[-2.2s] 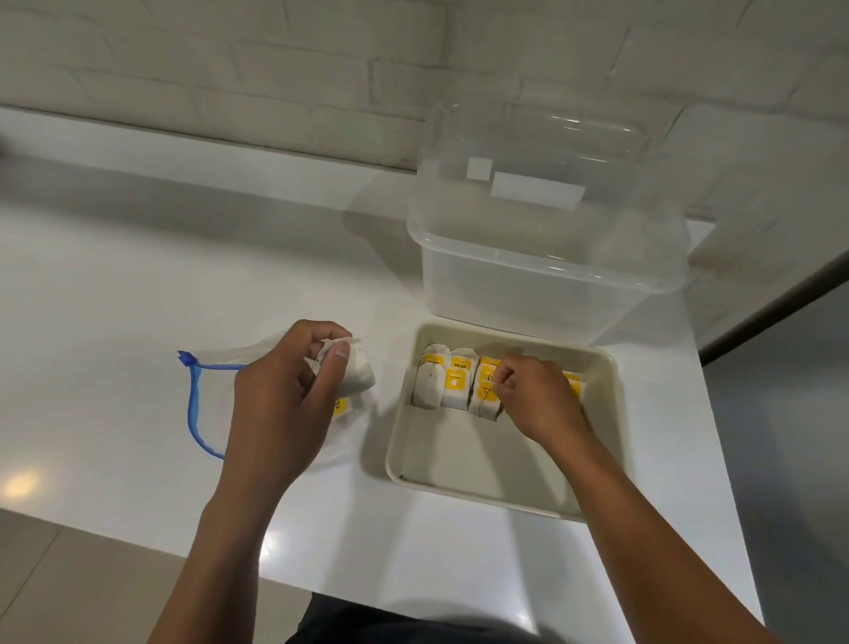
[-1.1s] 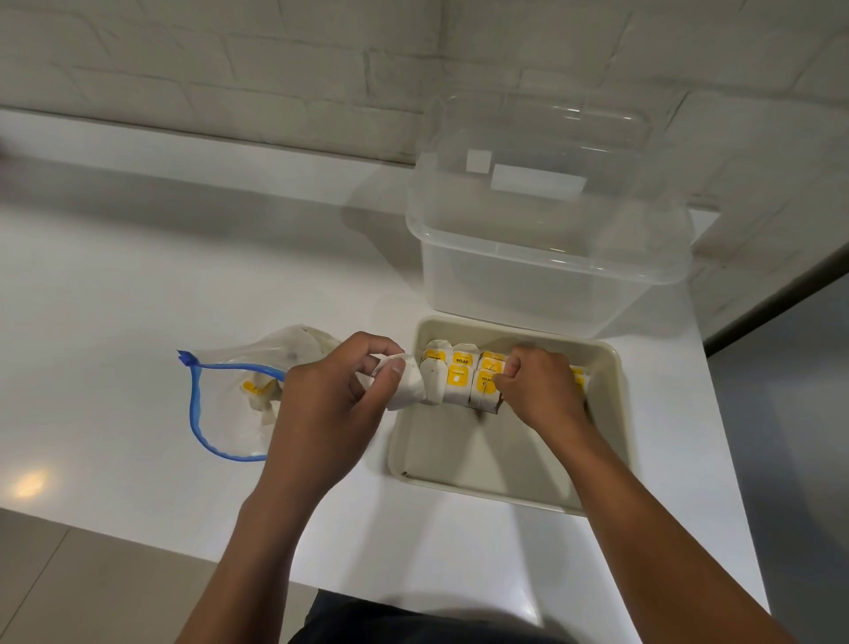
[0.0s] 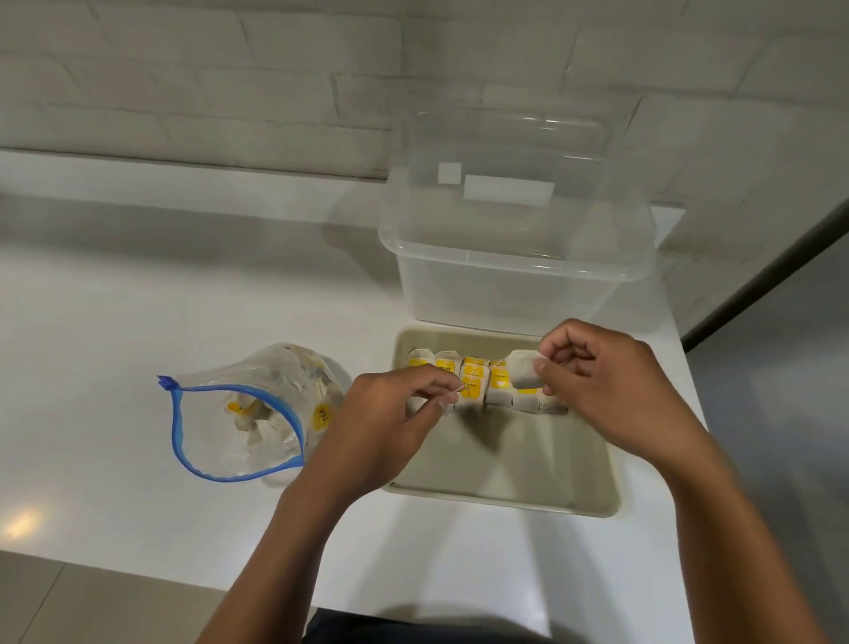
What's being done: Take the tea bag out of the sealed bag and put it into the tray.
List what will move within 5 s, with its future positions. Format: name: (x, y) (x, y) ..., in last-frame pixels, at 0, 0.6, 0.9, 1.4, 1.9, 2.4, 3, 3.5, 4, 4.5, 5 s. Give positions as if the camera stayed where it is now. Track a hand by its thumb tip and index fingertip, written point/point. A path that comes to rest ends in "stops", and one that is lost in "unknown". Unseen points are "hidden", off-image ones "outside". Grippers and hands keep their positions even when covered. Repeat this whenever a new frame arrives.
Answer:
white tea bag: (525, 370) (535, 377) (508, 379) (500, 392) (499, 405) (497, 399) (500, 400) (499, 400) (494, 400) stops
left hand: (446, 396)/(460, 387) (438, 404)/(452, 388) (434, 402)/(447, 387) (433, 402)/(444, 386) (430, 401)/(441, 388) (431, 403)/(443, 390) (433, 403)/(444, 391) (437, 400)/(449, 389) (405, 391)/(415, 379) (209, 392)/(212, 381) (195, 430)/(214, 381)
right hand: (538, 365)/(541, 368) (555, 380)/(551, 376) (527, 381)/(523, 381) (511, 396)/(511, 395) (505, 402)/(506, 404) (511, 390)/(512, 397) (510, 390)/(516, 404) (502, 388)/(523, 385) (429, 384)/(430, 389) (259, 405)/(244, 410) (256, 407)/(259, 405)

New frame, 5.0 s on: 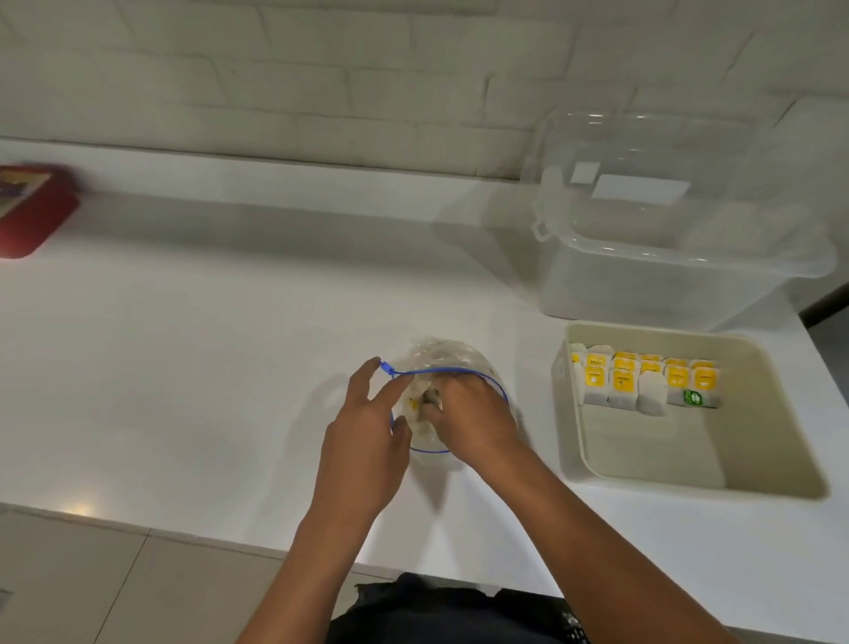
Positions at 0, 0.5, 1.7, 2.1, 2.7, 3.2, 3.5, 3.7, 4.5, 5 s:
tea bag with yellow tag and loose string: hidden (411, 397) (401, 423) (401, 421) (402, 430) (408, 397) (441, 389) (494, 382) (677, 404) (674, 407)
white tea bag: hidden hidden hidden (427, 398) (442, 388) (469, 363) (500, 358) (540, 361) (713, 410) (688, 404)
left hand: (398, 420)/(412, 373) (398, 413)/(405, 362) (400, 419)/(397, 423) (398, 420)/(394, 423) (399, 423)/(395, 426) (405, 384)/(401, 397) (428, 375)/(430, 377) (474, 372)/(480, 373) (640, 406)/(644, 402) (640, 415)/(642, 407)
right hand: (435, 399)/(431, 397) (430, 384)/(426, 392) (427, 391)/(427, 396) (435, 398)/(441, 412) (457, 381)/(450, 394) (486, 355)/(476, 367) (508, 343)/(501, 348) (548, 346)/(554, 347) (706, 417)/(711, 425) (706, 399)/(702, 389)

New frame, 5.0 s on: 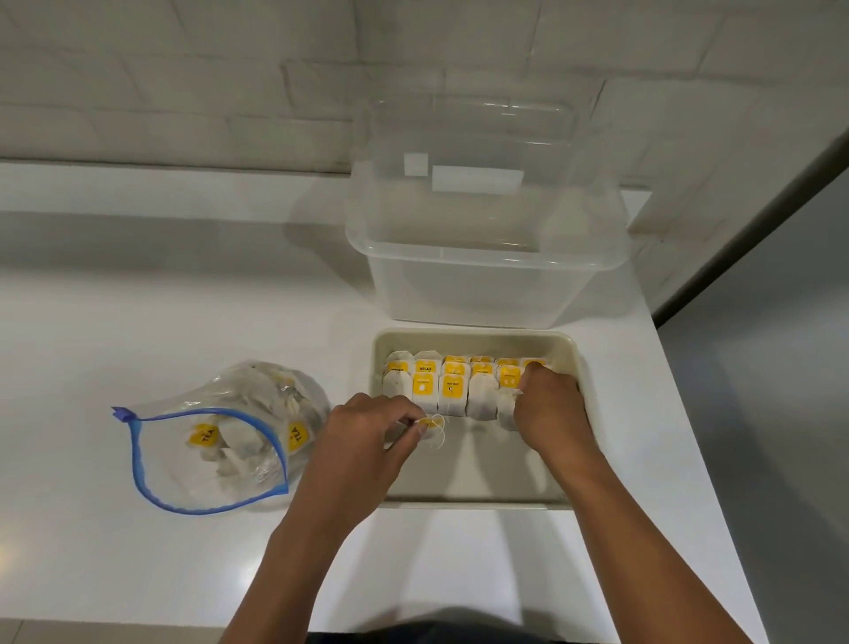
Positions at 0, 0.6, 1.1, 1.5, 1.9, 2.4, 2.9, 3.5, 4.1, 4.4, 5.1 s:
tea bag with yellow tag and loose string: (431, 426) (445, 420) (514, 416) (540, 407) (542, 410) (537, 395) stops
left hand: (425, 431)/(423, 422) (436, 423)/(437, 415) (509, 411)/(500, 415) (540, 407)/(534, 406) (531, 400)/(537, 404) (527, 382)/(517, 383) (505, 407)/(495, 405) (519, 407)/(517, 406) (293, 435)/(301, 440) (159, 472)/(160, 479) (116, 482)/(91, 430)
right hand: (526, 399)/(527, 389) (529, 383)/(538, 363) (597, 375)/(593, 368) (587, 385)/(582, 374) (583, 386)/(577, 371) (582, 386)/(576, 372) (581, 386)/(575, 372) (581, 383)/(576, 372) (298, 432)/(286, 430) (188, 473)/(165, 481) (197, 435)/(205, 433)

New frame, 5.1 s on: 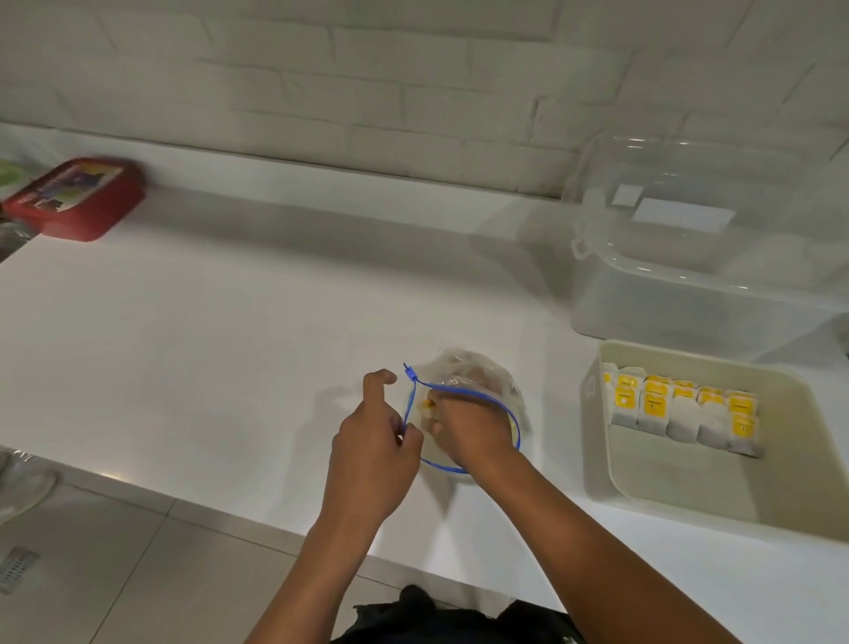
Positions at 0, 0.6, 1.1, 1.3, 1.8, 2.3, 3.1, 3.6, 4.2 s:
tea bag with yellow TEA tag: hidden (442, 417) (431, 437) (428, 425) (420, 414) (448, 418) (627, 435) (637, 455) (634, 431)
tea bag with yellow tag: hidden hidden hidden hidden hidden (499, 424) (712, 429) (645, 451) (605, 417)
left hand: (406, 431)/(395, 383) (434, 403)/(424, 422) (422, 427)/(422, 438) (417, 418)/(424, 432) (410, 407)/(421, 422) (434, 406)/(433, 421) (615, 421)/(611, 434) (619, 439)/(627, 455) (623, 418)/(625, 430)
right hand: (436, 406)/(440, 406) (459, 408)/(446, 418) (450, 445)/(433, 417) (461, 409)/(451, 391) (442, 403)/(440, 410) (501, 420)/(506, 428) (706, 418)/(710, 432) (645, 446)/(657, 453) (615, 411)/(624, 417)

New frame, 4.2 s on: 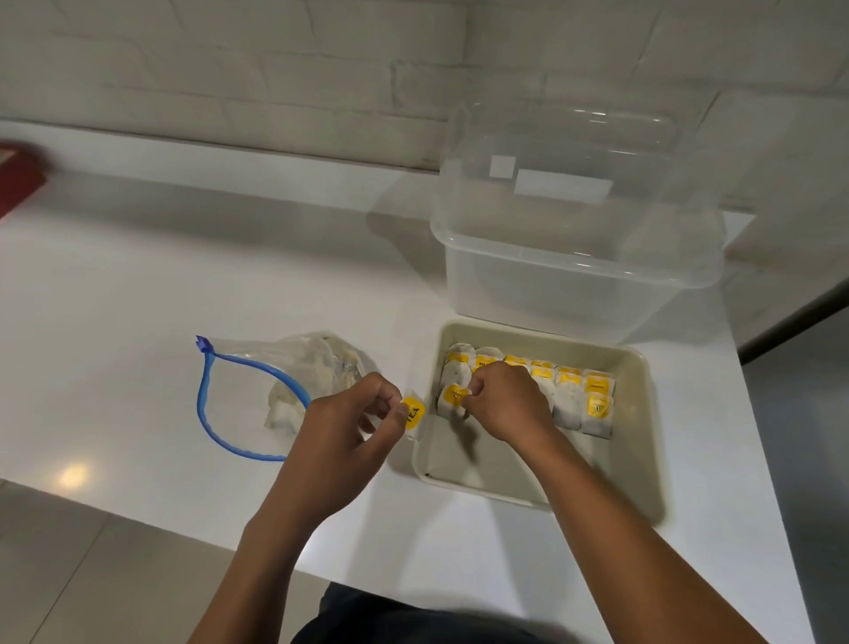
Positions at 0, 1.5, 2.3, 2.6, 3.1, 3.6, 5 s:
tea bag with yellow TEA tag: (413, 417) (425, 410) (424, 398) (467, 388) (510, 386) (481, 413) (480, 400)
left hand: (405, 404)/(401, 416) (421, 402)/(417, 413) (414, 389)/(410, 399) (455, 380)/(454, 384) (466, 383)/(474, 374) (432, 396)/(432, 361) (431, 396)/(435, 376)
right hand: (465, 394)/(472, 401) (478, 400)/(470, 407) (487, 385)/(480, 400) (486, 382)/(473, 358) (517, 381)/(522, 383) (483, 405)/(485, 406) (495, 388)/(495, 392)

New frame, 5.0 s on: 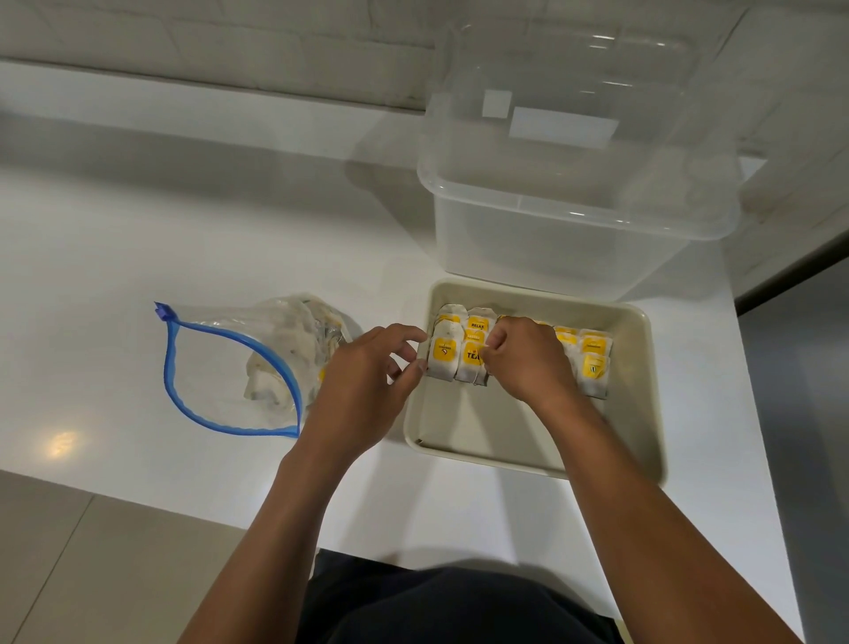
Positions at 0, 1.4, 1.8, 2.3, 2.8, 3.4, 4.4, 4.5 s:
clear zip bag with blue seal: (253, 364) (253, 364) (253, 364) (289, 359) (254, 354) (251, 351) (253, 364) (253, 364)
white tea bag: hidden hidden hidden hidden (260, 361) (237, 371) (230, 385) (230, 388)
left hand: (421, 361)/(425, 340) (294, 361)/(306, 346) (191, 383)/(188, 369) (236, 394)/(247, 347) (229, 376)/(239, 344) (229, 353)/(231, 372) (210, 365)/(221, 378) (211, 370)/(221, 382)
right hand: (488, 350)/(488, 354) (311, 354)/(300, 359) (228, 388)/(217, 379) (289, 369)/(317, 347) (283, 357)/(278, 372) (255, 377)/(244, 364) (274, 365)/(281, 377) (267, 367)/(274, 376)

